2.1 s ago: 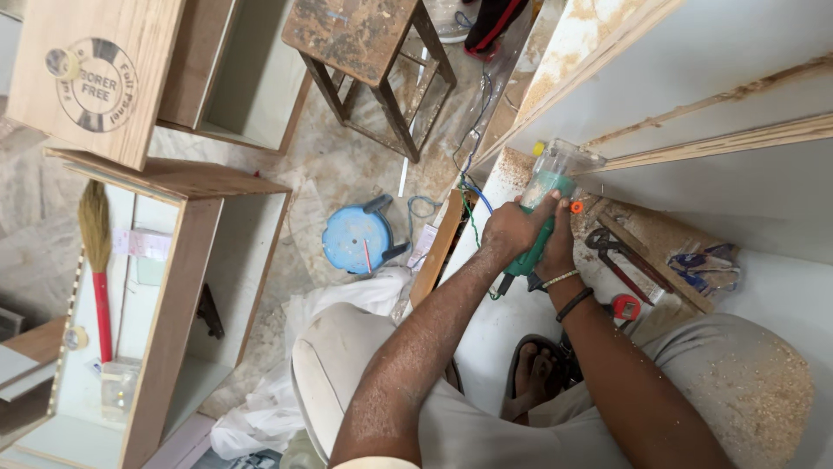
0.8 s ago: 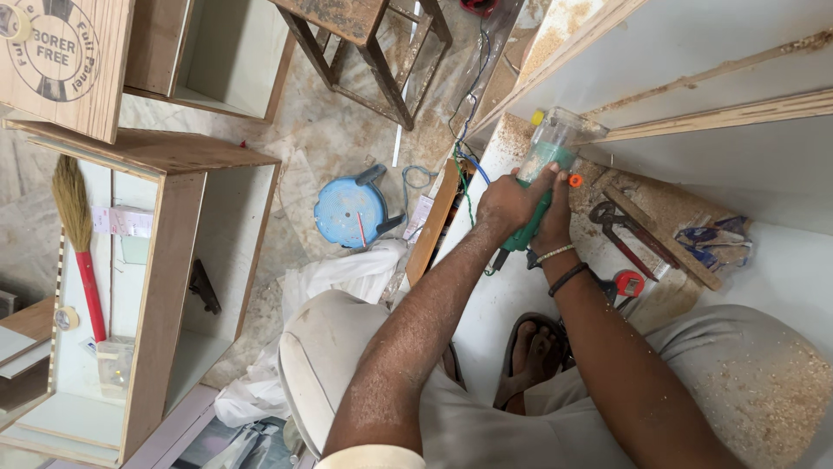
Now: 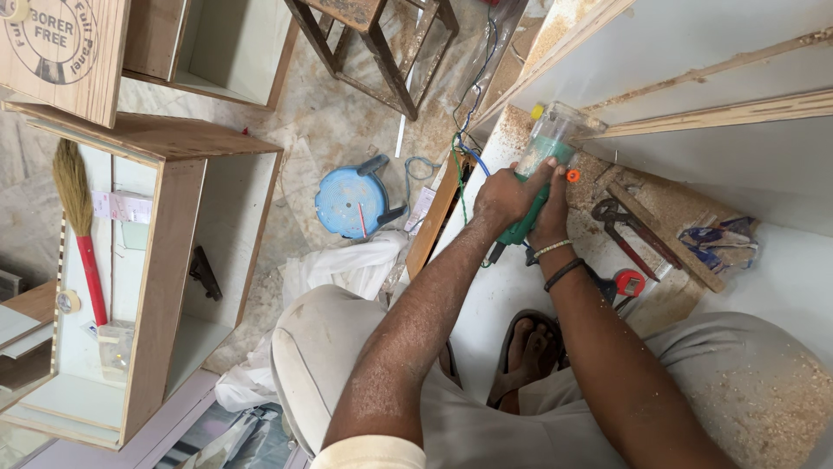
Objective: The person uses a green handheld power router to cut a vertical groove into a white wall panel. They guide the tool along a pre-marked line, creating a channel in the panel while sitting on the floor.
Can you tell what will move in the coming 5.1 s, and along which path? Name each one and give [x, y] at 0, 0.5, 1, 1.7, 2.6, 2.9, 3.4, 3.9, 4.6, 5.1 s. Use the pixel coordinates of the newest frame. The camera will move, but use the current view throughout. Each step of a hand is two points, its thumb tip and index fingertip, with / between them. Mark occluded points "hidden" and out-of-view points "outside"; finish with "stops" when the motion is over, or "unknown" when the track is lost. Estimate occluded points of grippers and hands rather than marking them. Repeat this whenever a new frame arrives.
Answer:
green handheld power router: [539, 173] [538, 176] [539, 175] [548, 164] [547, 164] [549, 159] [542, 159] [545, 159] [549, 157] [543, 162]
left hand: [555, 164]/[512, 170] [555, 163]/[513, 179] [555, 165]/[511, 174] [563, 156]/[518, 165] [564, 157]/[516, 166] [565, 155]/[517, 165] [557, 154]/[511, 164] [559, 155]/[514, 164] [561, 154]/[521, 183] [557, 157]/[517, 191]

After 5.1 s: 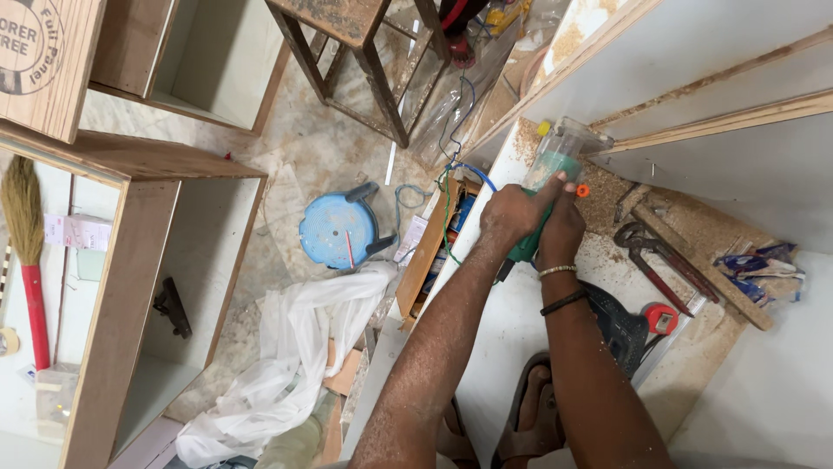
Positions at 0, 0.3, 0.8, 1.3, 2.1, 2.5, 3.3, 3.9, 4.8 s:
green handheld power router: [549, 182] [546, 183] [551, 183] [554, 182] [547, 189] [561, 179] [572, 171] [576, 175] [605, 155]
left hand: [564, 177]/[522, 214] [561, 177]/[522, 214] [566, 177]/[524, 207] [568, 178]/[524, 213] [568, 169]/[517, 197] [581, 158]/[523, 190] [594, 147]/[532, 195] [599, 150]/[542, 199] [637, 124]/[563, 185]
right hand: [572, 185]/[546, 190] [567, 187]/[545, 185] [571, 190]/[555, 184] [581, 190]/[555, 180] [584, 176]/[545, 172] [596, 168]/[553, 166] [604, 159]/[554, 160] [610, 158]/[555, 161] [657, 127]/[598, 130]

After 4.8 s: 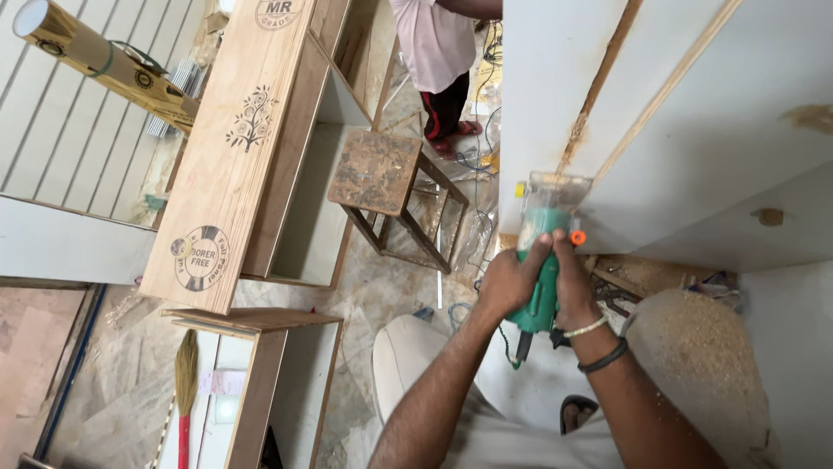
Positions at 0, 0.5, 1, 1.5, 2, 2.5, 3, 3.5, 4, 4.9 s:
green handheld power router: [543, 250] [556, 258] [561, 260] [581, 248] [579, 217] [517, 336] [492, 315] [512, 339] [515, 357] [505, 368]
left hand: [545, 237]/[528, 268] [561, 246]/[538, 279] [565, 255]/[542, 284] [585, 237]/[551, 274] [588, 233]/[560, 231] [517, 335]/[515, 326] [487, 308]/[506, 313] [519, 340]/[523, 321] [519, 363]/[536, 344] [501, 367]/[518, 349]
right hand: [563, 235]/[541, 237] [578, 236]/[547, 237] [586, 235]/[553, 234] [620, 225]/[568, 220] [623, 205]/[572, 212] [524, 312]/[502, 319] [496, 297]/[490, 311] [517, 310]/[517, 320] [517, 322]/[532, 337] [554, 398]/[532, 363]

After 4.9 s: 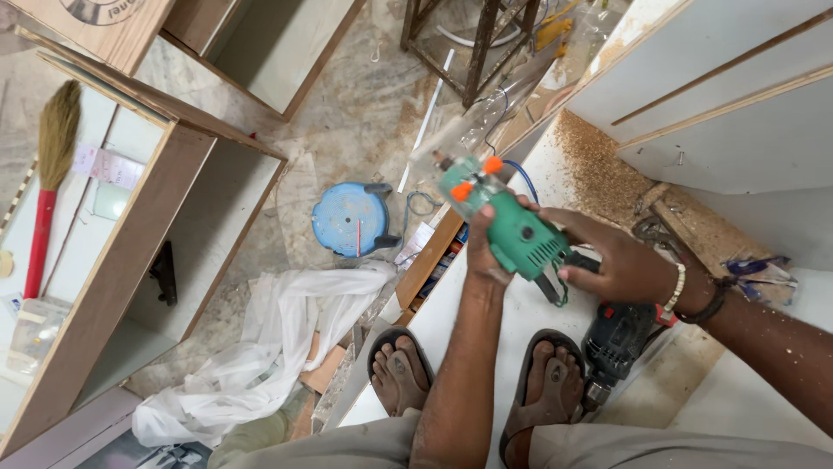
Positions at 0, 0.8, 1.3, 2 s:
green handheld power router: [496, 216] [503, 231] [554, 259] [584, 232]
left hand: [491, 213]/[519, 199] [494, 217]/[509, 210] [570, 271]/[572, 251] [590, 243]/[578, 231]
right hand: [560, 269]/[545, 214] [571, 275]/[557, 236] [582, 271]/[562, 249] [596, 234]/[560, 222]

